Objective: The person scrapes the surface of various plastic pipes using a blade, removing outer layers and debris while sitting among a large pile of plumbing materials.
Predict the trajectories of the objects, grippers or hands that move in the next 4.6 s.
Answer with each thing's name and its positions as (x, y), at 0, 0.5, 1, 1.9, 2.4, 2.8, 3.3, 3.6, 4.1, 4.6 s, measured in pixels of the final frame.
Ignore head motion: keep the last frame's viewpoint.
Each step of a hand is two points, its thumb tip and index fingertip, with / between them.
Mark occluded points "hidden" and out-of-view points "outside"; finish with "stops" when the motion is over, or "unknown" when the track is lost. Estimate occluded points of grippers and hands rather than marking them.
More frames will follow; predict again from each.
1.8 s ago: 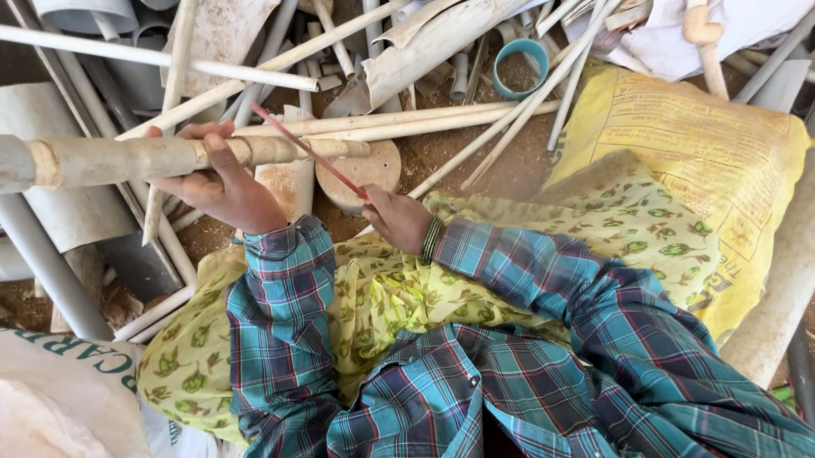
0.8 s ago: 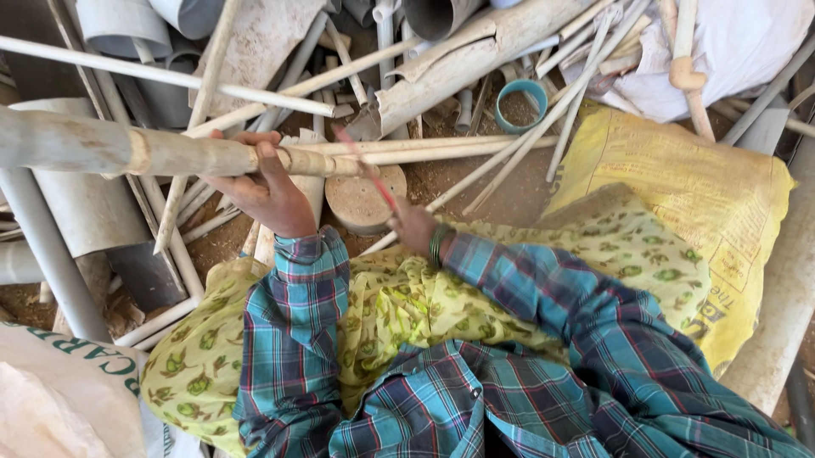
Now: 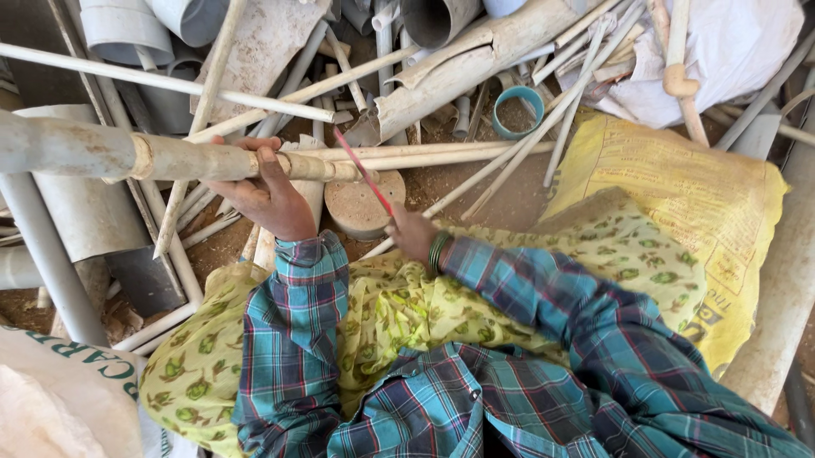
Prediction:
jointed cream and grey plastic pipe: (219, 162) (214, 157) (213, 153) (235, 149) (262, 153) (261, 146) (265, 142) (252, 141) (266, 125) (342, 106)
red flat blade: (364, 174) (349, 170) (375, 177) (342, 160) (340, 157) (339, 159) (339, 152) (335, 151) (375, 91) (473, 64)
left hand: (258, 146)/(207, 139) (259, 146)/(212, 138) (257, 141)/(208, 134) (263, 136)/(210, 132) (294, 141)/(266, 134) (291, 136)/(272, 129) (296, 138)/(272, 127) (285, 130)/(262, 118) (307, 129)/(280, 112) (348, 150)/(333, 137)
right hand: (387, 225)/(392, 222) (383, 225)/(388, 219) (389, 227)/(394, 219) (376, 220)/(378, 209) (374, 225)/(382, 214) (373, 221)/(374, 205) (371, 217)/(375, 206) (374, 218)/(374, 204) (391, 173)/(385, 166) (455, 127)/(452, 117)

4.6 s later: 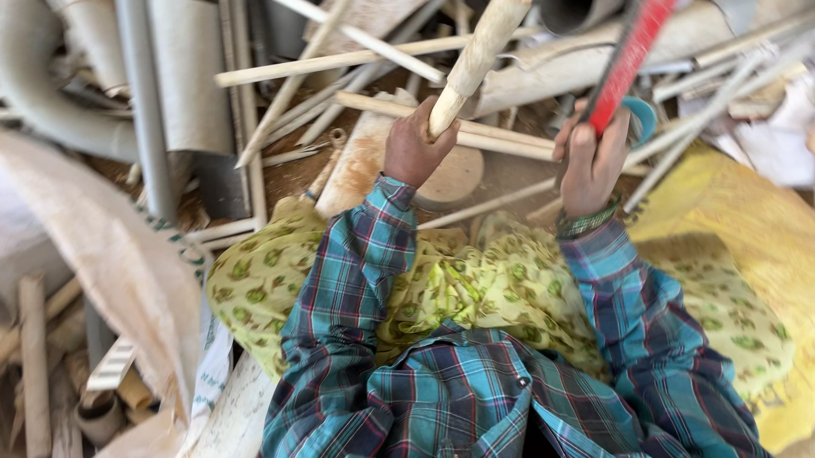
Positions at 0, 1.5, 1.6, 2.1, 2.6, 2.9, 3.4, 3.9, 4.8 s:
jointed cream and grey plastic pipe: (465, 76) (526, 138) (519, 134) (519, 136) (523, 136) (523, 137) (514, 136) stops
red flat blade: (628, 61) (696, 74) (609, 73) (589, 78) (615, 71) (661, 70) (579, 74) (653, 75) (577, 76)
left hand: (456, 122)/(445, 107) (483, 171)/(474, 149) (483, 170)/(475, 147) (482, 165)/(486, 132) (492, 172)/(489, 135) (489, 172)/(486, 137) (490, 169)/(488, 134) (484, 169)/(487, 129) (482, 166)/(482, 126)
right hand: (584, 124)/(581, 113) (672, 96)/(675, 90) (634, 113)/(639, 101) (595, 122)/(598, 128) (624, 121)/(631, 124) (633, 113)/(636, 118) (609, 124)/(619, 124) (627, 116)/(636, 120) (583, 125)/(590, 136)

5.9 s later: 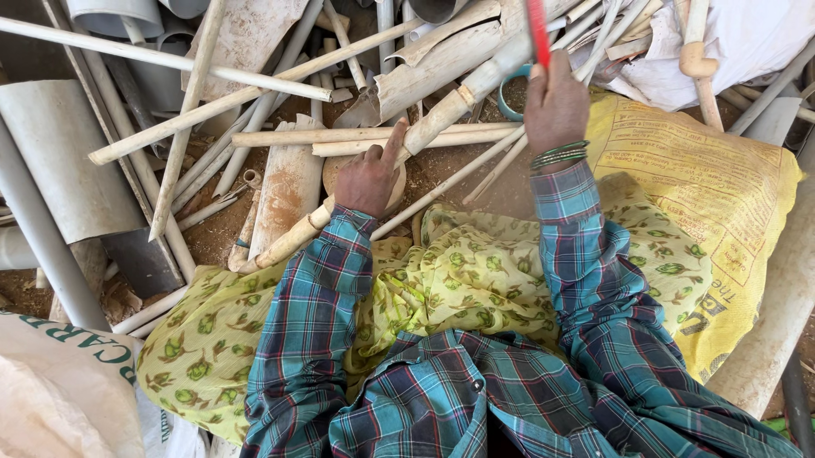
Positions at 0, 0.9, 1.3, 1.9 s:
jointed cream and grey plastic pipe: (429, 126) (423, 130) (422, 133) (392, 116)
red flat blade: (537, 28) (493, 43) (513, 36) (515, 30)
left hand: (397, 168)/(399, 119) (407, 168)/(395, 119) (410, 168)/(395, 123) (388, 144)/(366, 102)
right hand: (535, 66)/(540, 74) (500, 85)/(513, 85) (508, 84)/(520, 83) (509, 84)/(513, 59)

